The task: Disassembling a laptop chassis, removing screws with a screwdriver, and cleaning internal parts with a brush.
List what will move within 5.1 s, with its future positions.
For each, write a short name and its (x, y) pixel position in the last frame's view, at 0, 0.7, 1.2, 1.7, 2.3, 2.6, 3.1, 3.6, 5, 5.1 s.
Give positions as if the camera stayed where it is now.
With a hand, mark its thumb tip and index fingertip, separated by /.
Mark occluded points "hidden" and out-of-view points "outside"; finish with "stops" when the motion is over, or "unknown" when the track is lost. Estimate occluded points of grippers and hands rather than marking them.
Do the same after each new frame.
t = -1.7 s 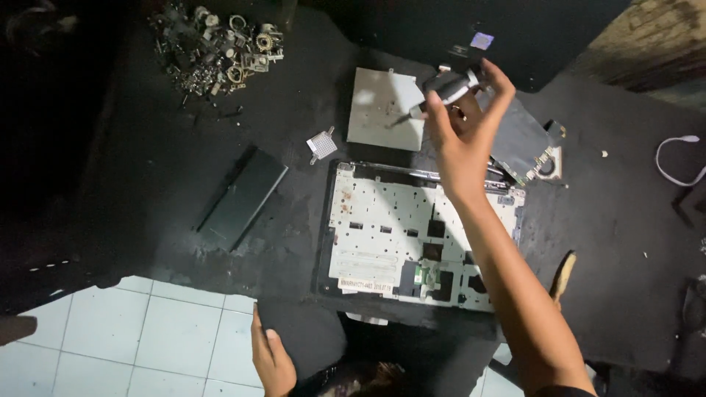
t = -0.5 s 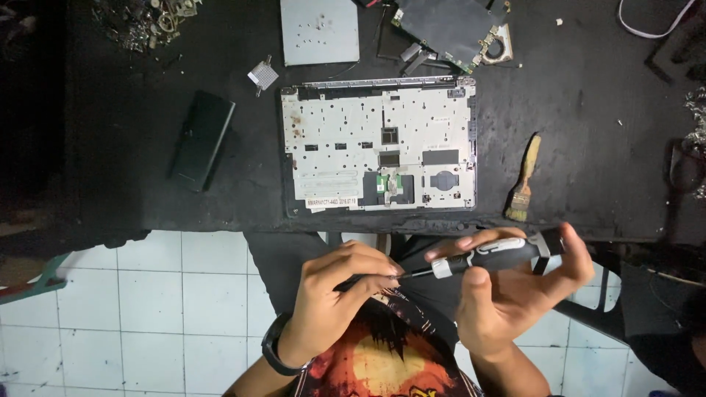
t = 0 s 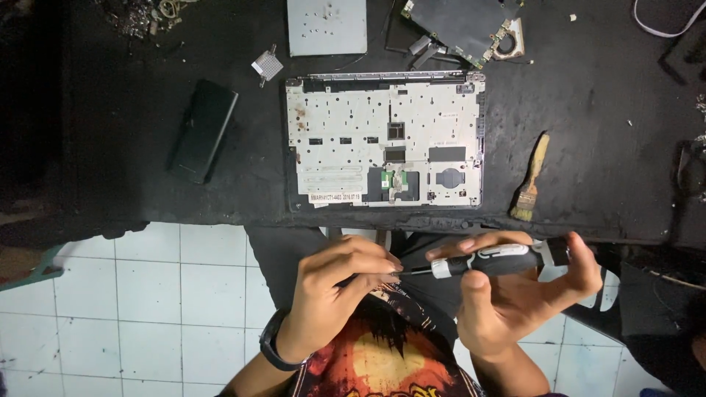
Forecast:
black and white screwdriver: (491, 259) (493, 240) (530, 41) (517, 45) (509, 52) (512, 53) (509, 63) (507, 57) stops
left hand: (389, 271)/(392, 269) (399, 259)/(402, 224) (267, 264)/(267, 268) (251, 250)/(248, 250) stops
right hand: (475, 268)/(561, 245) (454, 249)/(551, 239) (503, 59)/(567, 21) (495, 63)/(552, 25) (490, 71)/(539, 35) (490, 68)/(542, 33) (495, 79)/(531, 52) (485, 72)/(532, 38) (488, 74)/(529, 47) (486, 72)/(529, 45)

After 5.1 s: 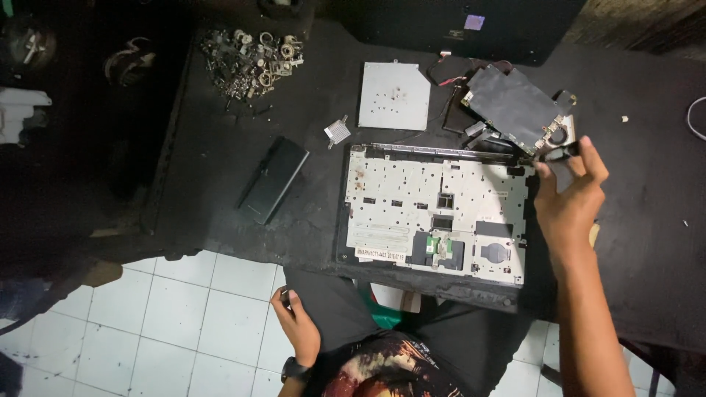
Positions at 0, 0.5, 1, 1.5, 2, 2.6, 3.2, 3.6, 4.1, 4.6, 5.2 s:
black and white screwdriver: (558, 153) (555, 157) (556, 156) (554, 154) (560, 152) (567, 153) (473, 91) (426, 72) (428, 76) (482, 252) (489, 289)
left hand: (290, 294)/(289, 289) (289, 294)/(288, 289) (289, 293)/(286, 289) (290, 293)/(286, 290) (291, 292)/(285, 288) (289, 294)/(287, 290) (291, 293)/(289, 289) (293, 293)/(289, 287) (292, 293)/(289, 288) (372, 320)/(376, 305) (466, 341)/(464, 333)
right hand: (540, 163)/(586, 149) (534, 165)/(577, 145) (538, 159)/(584, 142) (540, 164)/(581, 143) (543, 162)/(587, 145) (550, 160)/(604, 145) (450, 103)/(501, 75) (413, 83)/(453, 52) (416, 87)/(460, 56) (485, 261)/(504, 239) (491, 307)/(506, 274)

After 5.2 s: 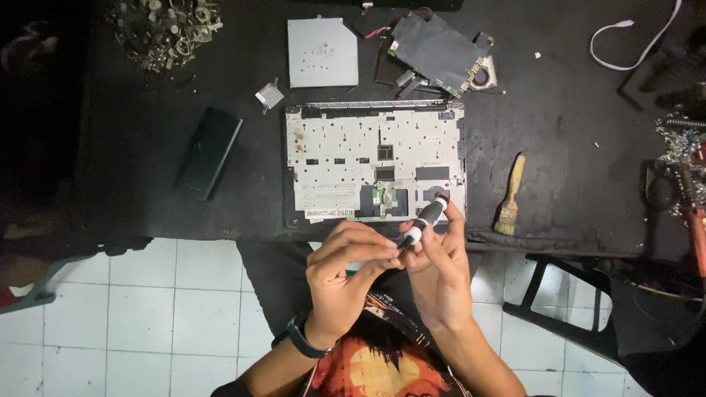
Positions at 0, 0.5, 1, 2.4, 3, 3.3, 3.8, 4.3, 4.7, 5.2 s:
black and white screwdriver: (426, 218) (470, 280) (450, 271) (311, 79) (305, 85) (298, 91) (301, 98) stops
left hand: (400, 259)/(397, 252) (390, 252)/(380, 248) (383, 246)/(374, 248) (256, 258)/(242, 251) stops
right hand: (428, 232)/(440, 202) (439, 276)/(497, 287) (420, 262)/(493, 290) (304, 89)/(328, 51) (302, 99)/(310, 64) (294, 106)/(302, 70) (291, 109)/(296, 77) (292, 107)/(300, 72) (291, 104)/(297, 76) (292, 109)/(299, 78)

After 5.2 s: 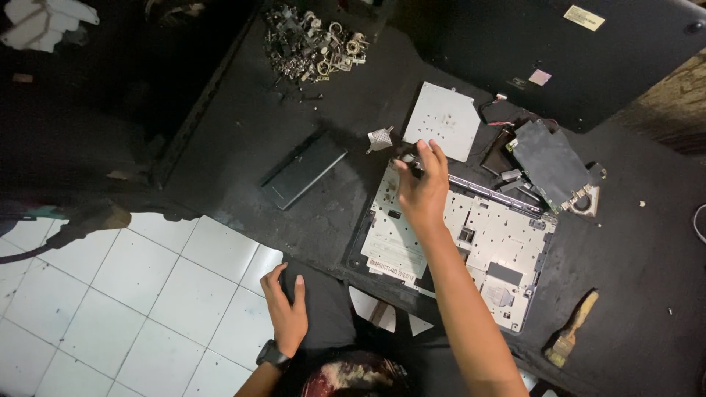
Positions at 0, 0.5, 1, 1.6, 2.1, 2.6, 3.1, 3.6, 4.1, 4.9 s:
right hand: (395, 161)/(423, 143) (393, 164)/(421, 139) (393, 159)/(421, 139) (396, 160)/(419, 137) (394, 159)/(418, 140) (393, 160)/(419, 137) (396, 162)/(410, 138) stops

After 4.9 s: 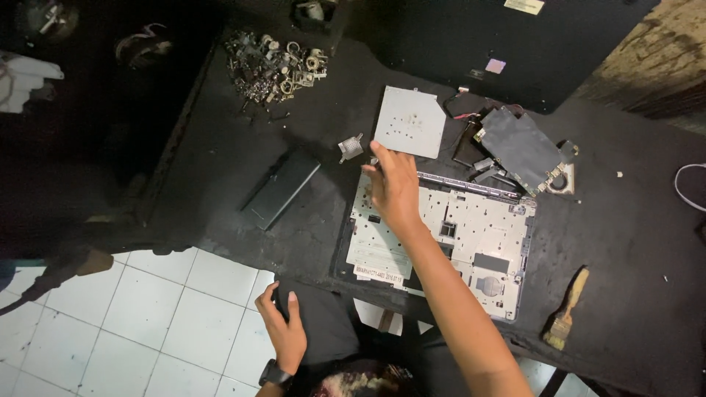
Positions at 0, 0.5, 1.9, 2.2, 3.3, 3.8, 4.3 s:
black and white screwdriver: (375, 159) (375, 164) hidden hidden (541, 269) stops
wooden-handled brush: (567, 309) (567, 309) (567, 309) (567, 309) (586, 302) (432, 281) (412, 229)

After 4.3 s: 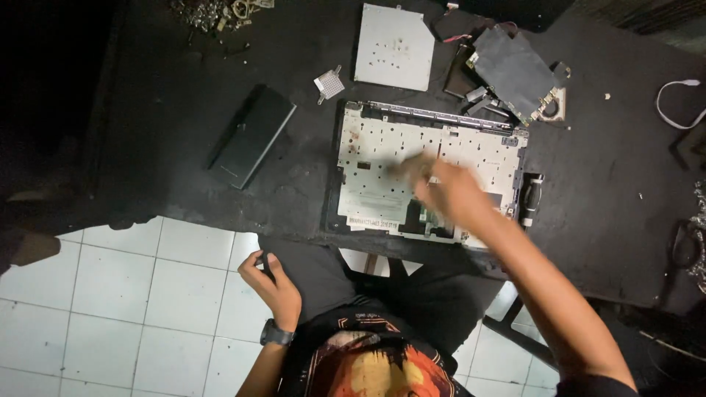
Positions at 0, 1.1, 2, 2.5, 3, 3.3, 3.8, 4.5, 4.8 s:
wooden-handled brush: (408, 169) (395, 90) (474, 91) (527, 109) (552, 166) (541, 219) (534, 273) (459, 277) (355, 257)
right hand: (406, 181)/(399, 181) (387, 96)/(395, 90) (460, 100)/(469, 95) (526, 116)/(528, 116) (550, 164)/(550, 169) (536, 220)/(539, 225) (533, 273)/(525, 280) (450, 283)/(445, 287) (356, 262)/(361, 258)

